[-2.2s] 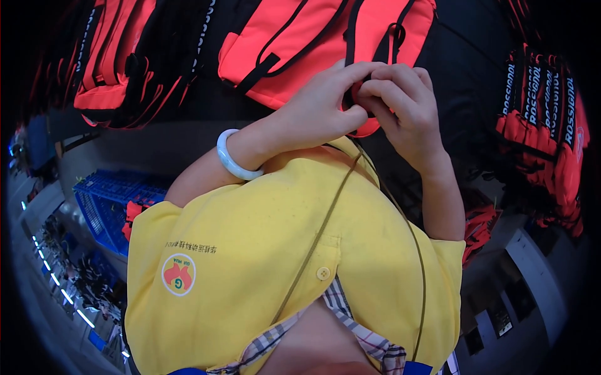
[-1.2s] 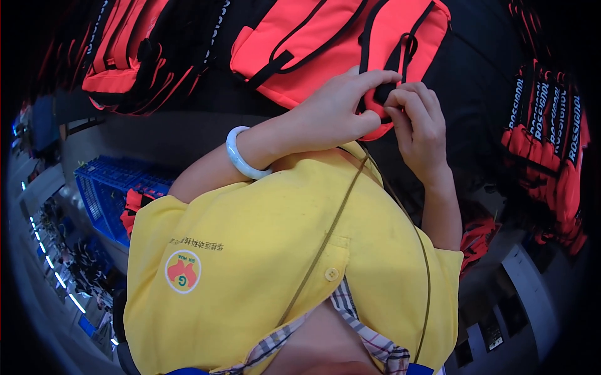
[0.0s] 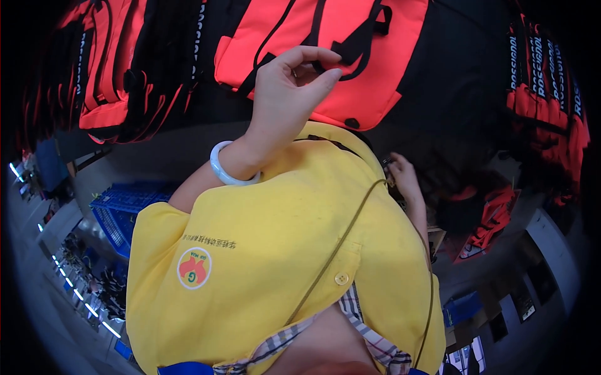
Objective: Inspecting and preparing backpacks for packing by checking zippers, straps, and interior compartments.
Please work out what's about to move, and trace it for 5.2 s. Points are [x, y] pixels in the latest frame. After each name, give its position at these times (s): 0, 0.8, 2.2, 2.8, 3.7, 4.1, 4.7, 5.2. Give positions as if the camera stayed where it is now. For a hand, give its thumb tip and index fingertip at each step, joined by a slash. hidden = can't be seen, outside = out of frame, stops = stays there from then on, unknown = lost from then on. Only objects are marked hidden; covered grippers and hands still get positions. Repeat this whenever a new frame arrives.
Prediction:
neon red backpack with black straps: [329, 37] [327, 41] [322, 46] [331, 38] [343, 29] [341, 34] stops
small black thread snips: [388, 171] [366, 69] [446, 106] hidden hidden hidden hidden hidden
left hand: [338, 76]/[337, 59] [334, 57]/[338, 55] [292, 86]/[304, 96] [258, 78]/[221, 62] [280, 48]/[260, 28] [275, 88]/[259, 67] [266, 109]/[260, 91] [255, 128]/[238, 97]
right hand: [391, 165]/[390, 154] [384, 77]/[384, 69] [439, 107]/[444, 97] [387, 93]/[393, 81] [352, 26]/[357, 17] [352, 24]/[358, 20] [390, 80]/[398, 68] [397, 136]/[404, 133]

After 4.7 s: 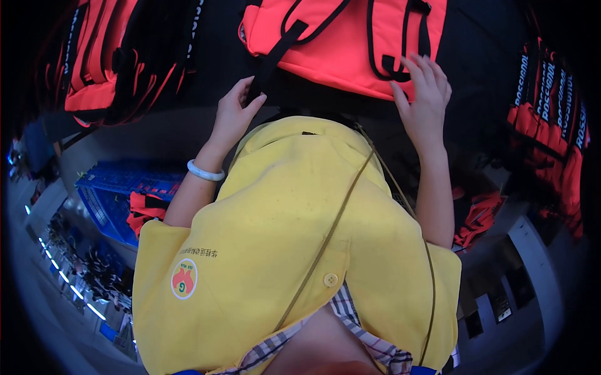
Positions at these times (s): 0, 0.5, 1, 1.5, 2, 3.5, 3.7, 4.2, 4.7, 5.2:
neon red backpack with black straps: [352, 28] [349, 27] [350, 26] [349, 25] [348, 24] [366, 11] [362, 10] [361, 18] [357, 18] [348, 29]
left hand: [262, 97]/[257, 77] [249, 115]/[233, 82] [255, 82]/[239, 42] [262, 93]/[249, 58] [271, 80]/[245, 42] [321, 126]/[344, 85] [318, 122]/[337, 84] [322, 100]/[336, 85] [320, 105]/[332, 98] [203, 113]/[204, 102]
right hand: [398, 80]/[409, 69] [397, 136]/[404, 132] [377, 84]/[382, 78] [380, 76]/[385, 71] [386, 109]/[404, 99] [385, 133]/[384, 103] [387, 126]/[378, 104] [375, 111]/[363, 96] [364, 113]/[359, 94] [412, 164]/[417, 157]

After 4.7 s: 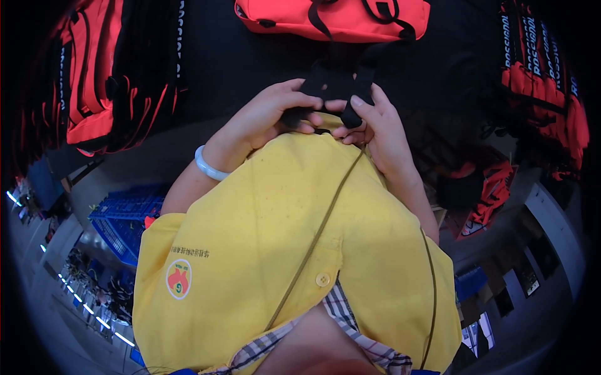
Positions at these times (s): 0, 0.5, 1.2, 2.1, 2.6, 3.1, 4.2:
neon red backpack with black straps: [335, 9] [330, 22] [330, 28] [333, 15] outside [325, 4] hidden
left hand: [312, 97]/[324, 89] [203, 125]/[202, 115] [250, 55]/[252, 72] [217, 65]/[219, 66] [305, 62]/[300, 45] [218, 58]/[236, 60] [582, 164]/[568, 102]
right hand: [357, 98]/[349, 81] [418, 147]/[421, 139] [385, 95]/[375, 100] [415, 93]/[406, 98] [520, 19]/outside [320, 63]/[312, 19] unknown

